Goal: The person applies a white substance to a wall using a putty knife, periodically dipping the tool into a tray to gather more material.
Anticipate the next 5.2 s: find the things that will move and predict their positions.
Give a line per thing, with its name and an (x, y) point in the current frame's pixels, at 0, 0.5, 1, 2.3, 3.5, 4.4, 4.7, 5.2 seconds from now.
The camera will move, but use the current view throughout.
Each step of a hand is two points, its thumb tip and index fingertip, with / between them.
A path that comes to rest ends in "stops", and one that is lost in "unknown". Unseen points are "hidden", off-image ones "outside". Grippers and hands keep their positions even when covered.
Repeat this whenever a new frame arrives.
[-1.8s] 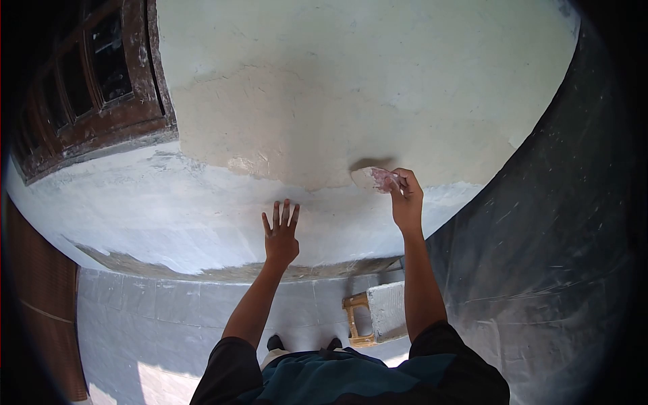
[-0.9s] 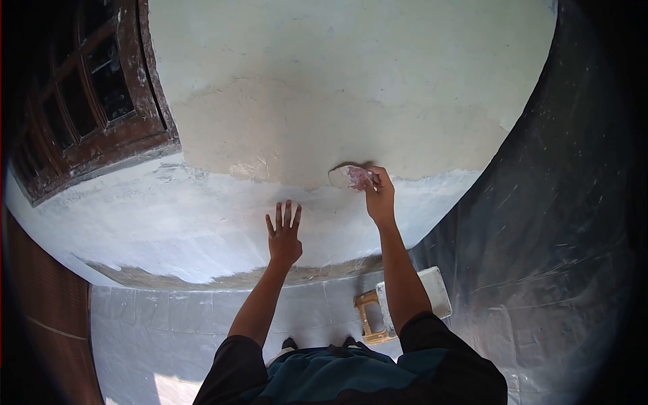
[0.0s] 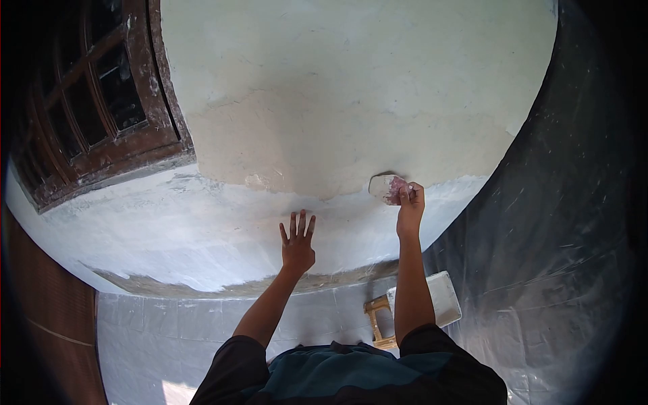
pink plastic putty scraper: (389, 188) (365, 192) (359, 191) (373, 199) (380, 193) (386, 192) (379, 193) (380, 193)
right hand: (398, 187)/(401, 182) (382, 190)/(385, 185) (372, 190)/(375, 185) (383, 197)/(387, 193) (392, 191)/(395, 187) (398, 191)/(400, 188) (393, 193)/(396, 188) (392, 191)/(395, 188)

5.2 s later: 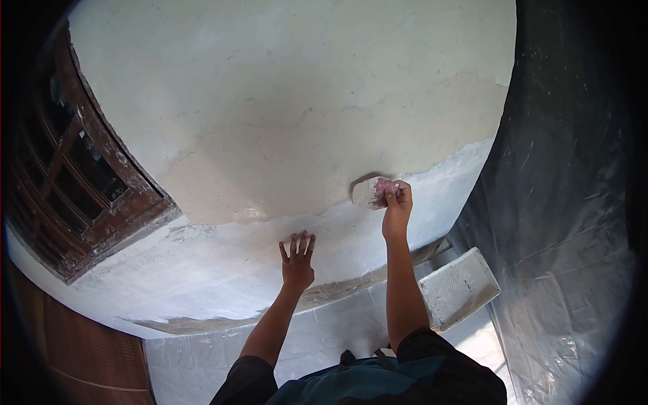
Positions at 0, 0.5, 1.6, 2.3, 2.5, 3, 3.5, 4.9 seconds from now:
pink plastic putty scraper: (375, 192) (344, 195) (365, 196) (413, 224) (435, 243) (474, 288) (484, 292) (466, 298)
right hand: (387, 187)/(389, 182) (361, 192)/(364, 187) (381, 192)/(382, 188) (425, 228)/(427, 228) (445, 246)/(447, 245) (479, 288)/(478, 289) (489, 290)/(489, 290) (471, 294)/(472, 297)

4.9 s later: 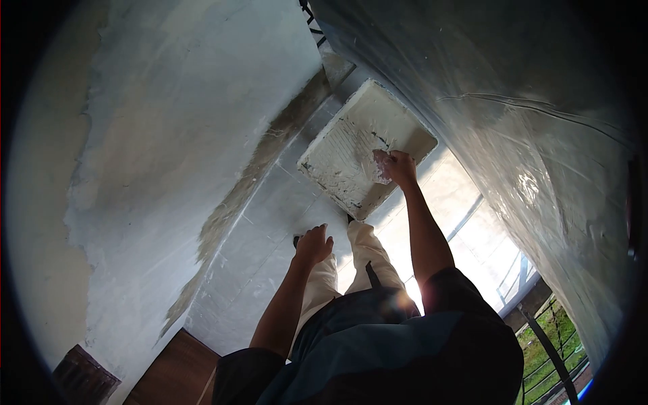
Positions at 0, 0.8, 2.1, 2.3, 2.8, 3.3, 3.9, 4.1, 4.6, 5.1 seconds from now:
pink plastic putty scraper: (381, 166) (216, 208) (97, 220) (102, 218) (123, 245) (74, 255) (69, 232) (63, 243) (64, 255) (72, 215)
left hand: (331, 239)/(323, 225) (226, 262)/(211, 247) (164, 286)/(156, 271) (168, 287)/(161, 272) (168, 285)/(160, 268) (139, 259)/(123, 245) stops
right hand: (387, 159)/(390, 161) (228, 210)/(221, 197) (114, 234)/(97, 232) (116, 230)/(100, 228) (141, 253)/(121, 251) (75, 246)/(63, 247) (71, 225)/(58, 221) (63, 231)/(51, 231) (63, 246)/(51, 243) (72, 208)/(63, 201)

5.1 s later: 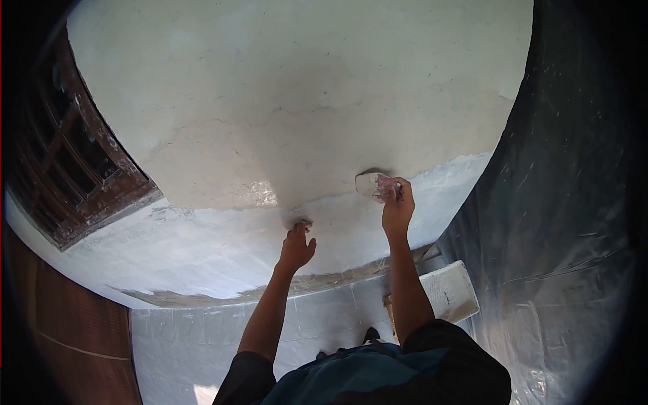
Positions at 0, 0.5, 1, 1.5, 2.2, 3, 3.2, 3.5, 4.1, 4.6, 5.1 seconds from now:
pink plastic putty scraper: (378, 187) (366, 192) (382, 186) (350, 198) (368, 206) (384, 191) (375, 192) (377, 189) (378, 188) (374, 190) (365, 197)
left hand: (313, 241)/(308, 226) (314, 241)/(308, 226) (314, 240)/(308, 226) (316, 243)/(308, 226) (317, 248)/(308, 227) (318, 247)/(308, 226) (319, 247)/(309, 226) (320, 247)/(309, 226) (321, 249)/(308, 226) stops
right hand: (389, 189)/(390, 181) (380, 191)/(381, 181) (390, 188)/(392, 178) (366, 196)/(368, 189) (379, 206)/(381, 200) (395, 191)/(397, 186) (389, 192)/(392, 185) (392, 189)/(394, 181) (390, 188)/(392, 181) (391, 189)/(391, 183) (378, 197)/(380, 190)

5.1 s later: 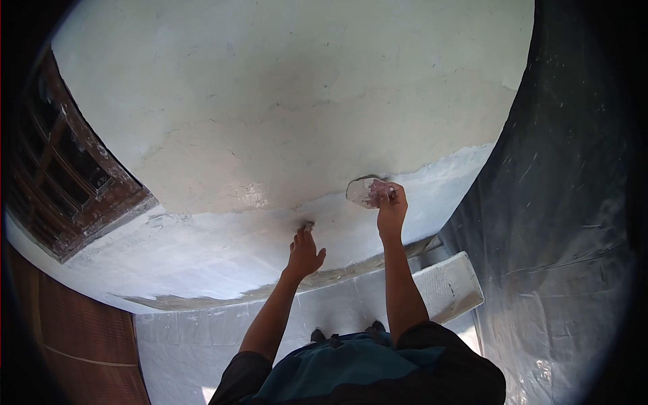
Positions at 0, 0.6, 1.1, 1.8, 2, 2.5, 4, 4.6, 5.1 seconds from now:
pink plastic putty scraper: (369, 192) (373, 185) (382, 186) (433, 264) (464, 278) (469, 294) (449, 302) (423, 249) (382, 198)
left hand: (323, 252)/(309, 225) (323, 251)/(309, 225) (325, 255)/(308, 226) (383, 289)/(384, 272) (409, 298)/(410, 285) (428, 304)/(427, 290) (414, 323)/(413, 312) (387, 282)/(383, 265) (346, 250)/(348, 228)
right hand: (381, 192)/(383, 186) (391, 184)/(393, 178) (395, 184)/(397, 178) (445, 264)/(444, 259) (472, 279)/(471, 275) (478, 292)/(479, 290) (455, 296)/(455, 295) (436, 248)/(432, 243) (395, 216)/(392, 203)

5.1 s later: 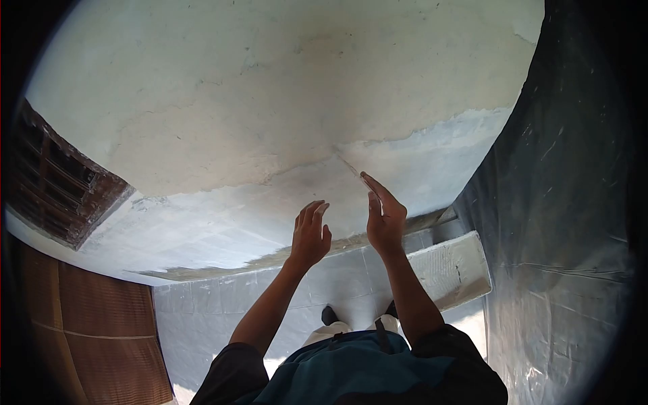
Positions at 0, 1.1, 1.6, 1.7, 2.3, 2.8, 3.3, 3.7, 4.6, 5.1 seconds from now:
pink plastic putty scraper: (355, 172) (341, 169) (340, 173) (340, 178) (353, 164) (350, 144) (347, 139) (359, 140) (366, 140) (353, 152)
left hand: (325, 227)/(326, 204) (298, 244)/(302, 227) (297, 247)/(303, 232) (299, 246)/(305, 231) (320, 220)/(320, 198) (323, 206)/(318, 182) stops
right hand: (372, 194)/(369, 178) (333, 191)/(328, 177) (333, 194)/(328, 181) (334, 200)/(329, 187) (364, 167)/(360, 157) (364, 138)/(358, 127) (367, 134)/(360, 121) (372, 139)/(366, 126) (380, 138)/(377, 126) (375, 145)/(369, 133)

